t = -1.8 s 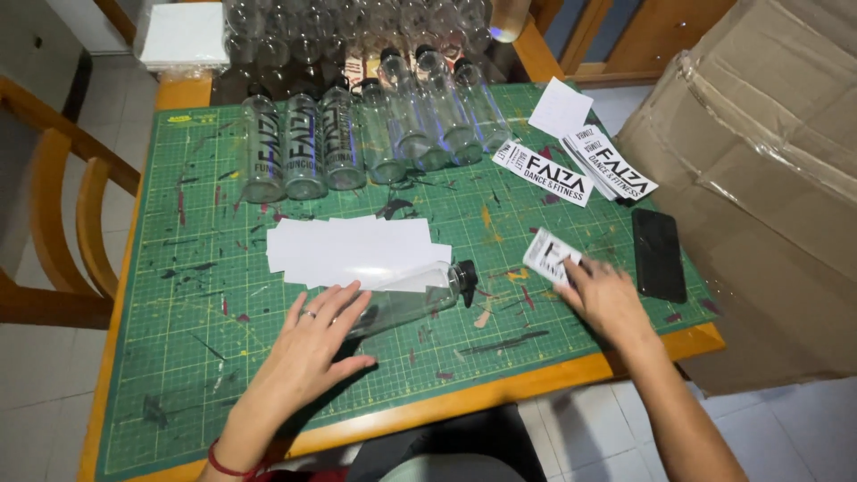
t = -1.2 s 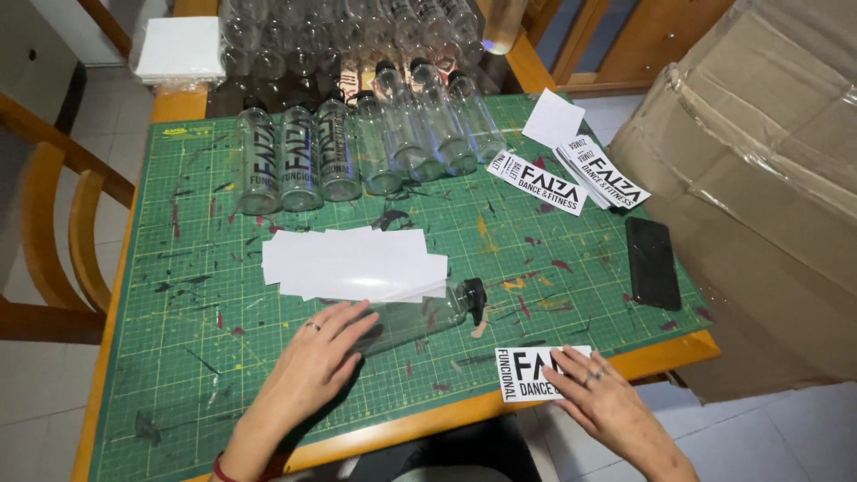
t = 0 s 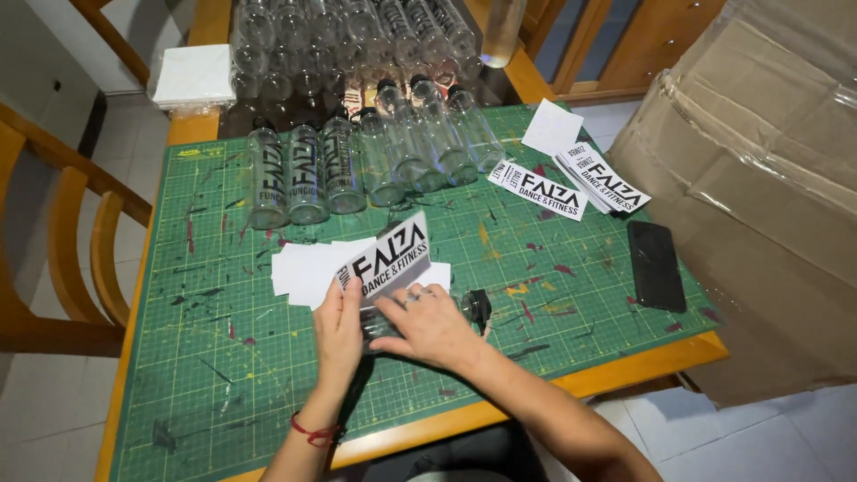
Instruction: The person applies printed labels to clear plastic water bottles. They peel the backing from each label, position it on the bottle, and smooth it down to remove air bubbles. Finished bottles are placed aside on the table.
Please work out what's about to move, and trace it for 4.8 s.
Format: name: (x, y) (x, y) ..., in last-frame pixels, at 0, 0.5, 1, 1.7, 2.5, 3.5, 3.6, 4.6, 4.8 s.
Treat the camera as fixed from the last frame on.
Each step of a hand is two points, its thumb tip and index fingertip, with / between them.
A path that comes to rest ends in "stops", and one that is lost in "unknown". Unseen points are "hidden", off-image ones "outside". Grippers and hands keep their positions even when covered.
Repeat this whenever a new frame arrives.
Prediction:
FAIZA Funcional printed label: (384, 260) (387, 264) (380, 252) (425, 253) (416, 256) (419, 248) (421, 247) (414, 252) (415, 252)
left hand: (352, 281)/(365, 273) (343, 275)/(361, 270) (340, 262)/(345, 249) (380, 289)/(390, 257) (378, 286)/(403, 250) (375, 305)/(393, 263) stops
right hand: (372, 345)/(381, 302) (419, 333)/(424, 303) (450, 298)/(449, 269) (399, 278)/(399, 264) (396, 281)/(398, 271) stops

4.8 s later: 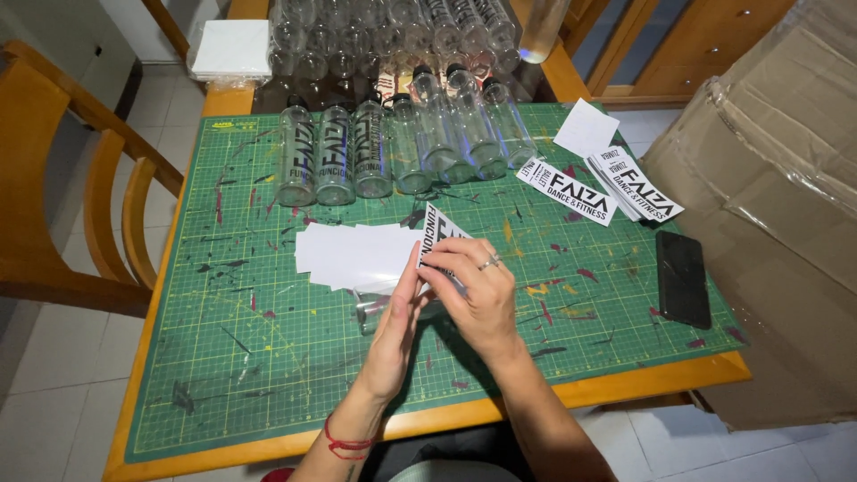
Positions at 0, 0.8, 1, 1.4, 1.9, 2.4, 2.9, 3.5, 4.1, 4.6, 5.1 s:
FAIZA Funcional printed label: (446, 240) (443, 242) (445, 243) (445, 243) (445, 244) (450, 245) (435, 258) (515, 222) (632, 249) (453, 328) (425, 395)
white label backing sheet: hidden hidden hidden hidden hidden hidden (424, 267) (388, 230) (350, 250) stops
left hand: (399, 294)/(419, 248) (400, 296)/(422, 251) (401, 296)/(423, 251) (400, 296)/(425, 252) (401, 297)/(427, 253) (430, 296)/(422, 260) (410, 278)/(413, 280) (321, 247)/(325, 247) (307, 270)/(289, 267) (454, 349)/(453, 316) (377, 398)/(392, 391)
right hand: (421, 266)/(426, 258) (424, 270)/(429, 259) (426, 267)/(431, 259) (426, 270)/(433, 259) (432, 269)/(434, 262) (438, 274)/(437, 270) (460, 263)/(455, 267) (593, 231)/(576, 221) (664, 275)/(643, 257) (446, 391)/(442, 375) (474, 385)/(480, 345)

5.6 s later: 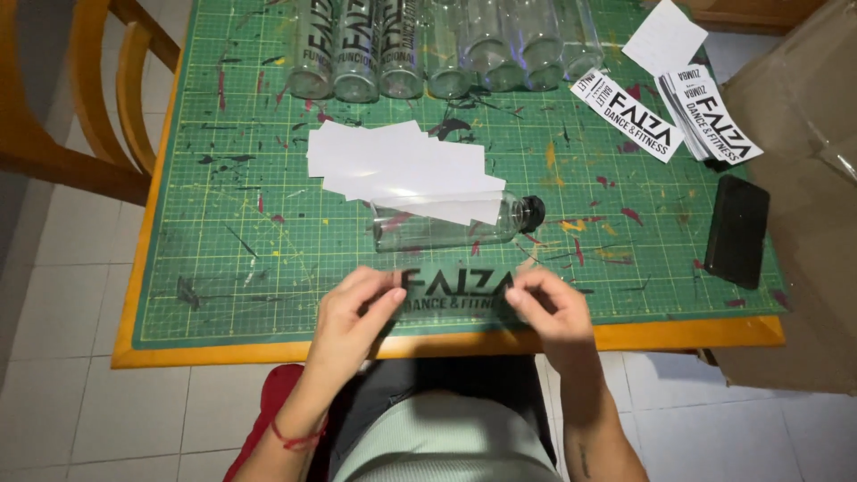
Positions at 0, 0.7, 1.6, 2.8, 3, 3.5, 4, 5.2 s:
FAIZA Funcional printed label: (455, 289) (445, 224) stops
left hand: (400, 293)/(405, 279) (388, 208)/(375, 215) stops
right hand: (510, 294)/(512, 297) (504, 221)/(511, 227) (496, 216)/(506, 218) stops

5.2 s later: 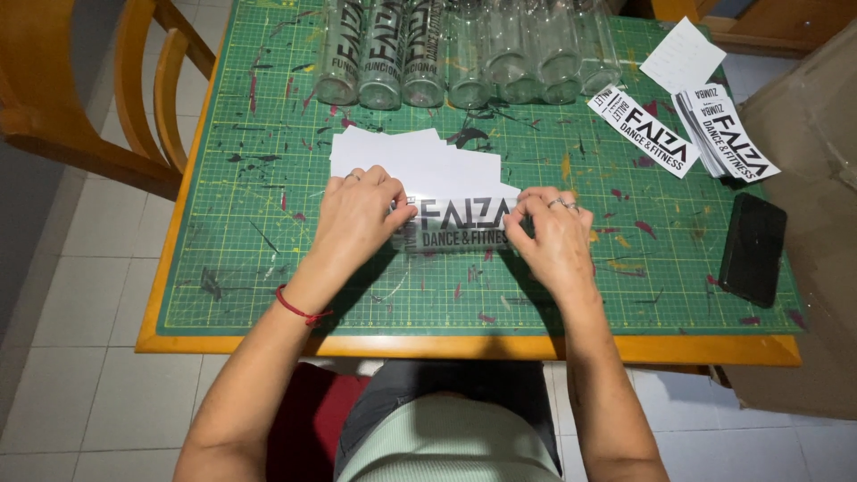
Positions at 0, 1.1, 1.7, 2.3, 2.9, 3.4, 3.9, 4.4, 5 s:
left hand: (408, 211)/(396, 214) (409, 210)/(395, 213) (382, 216)/(386, 194) (406, 260)/(402, 198) stops
right hand: (506, 221)/(519, 227) (505, 221)/(519, 228) (508, 223)/(527, 214) (390, 266)/(407, 213) (484, 257)/(523, 211) (385, 274)/(413, 214) (432, 252)/(462, 202) (416, 250)/(454, 197) (449, 215)/(461, 188)

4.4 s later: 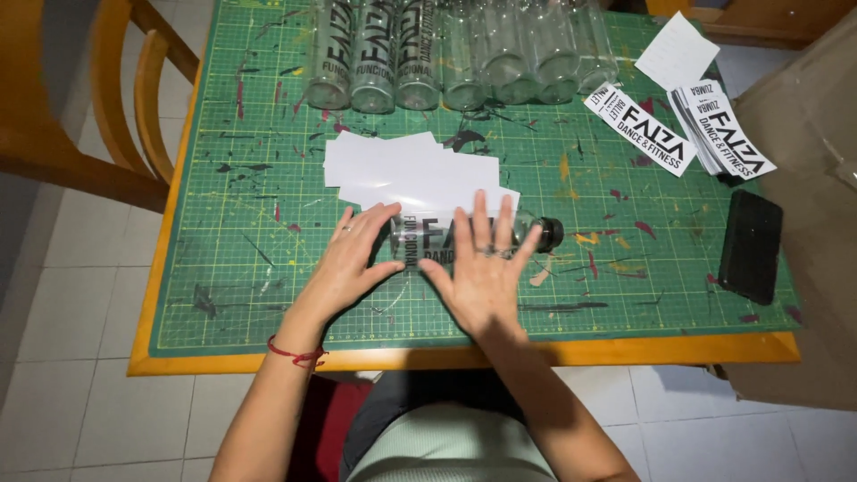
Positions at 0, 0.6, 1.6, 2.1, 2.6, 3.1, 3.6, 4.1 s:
clear plastic bottle with black cap: (470, 238) (468, 244) (469, 239) (473, 240) (473, 240) (474, 242) (459, 242) (237, 9)
FAIZA Funcional printed label: (458, 238) (459, 243) (460, 239) (468, 237) (464, 236) (463, 240) (452, 244) (236, 22)
left hand: (406, 269)/(401, 208) (404, 270)/(401, 208) (446, 274)/(446, 213) (449, 261)/(449, 210) (439, 270)/(442, 207) (440, 273)/(444, 211) (414, 275)/(420, 215) (259, 73)/(210, 59)
right hand: (418, 262)/(455, 206) (450, 223)/(460, 195) (475, 280)/(469, 207) (506, 273)/(498, 210) (500, 269)/(500, 210) (517, 232)/(496, 212) (582, 199)/(544, 188) (569, 202)/(555, 196)

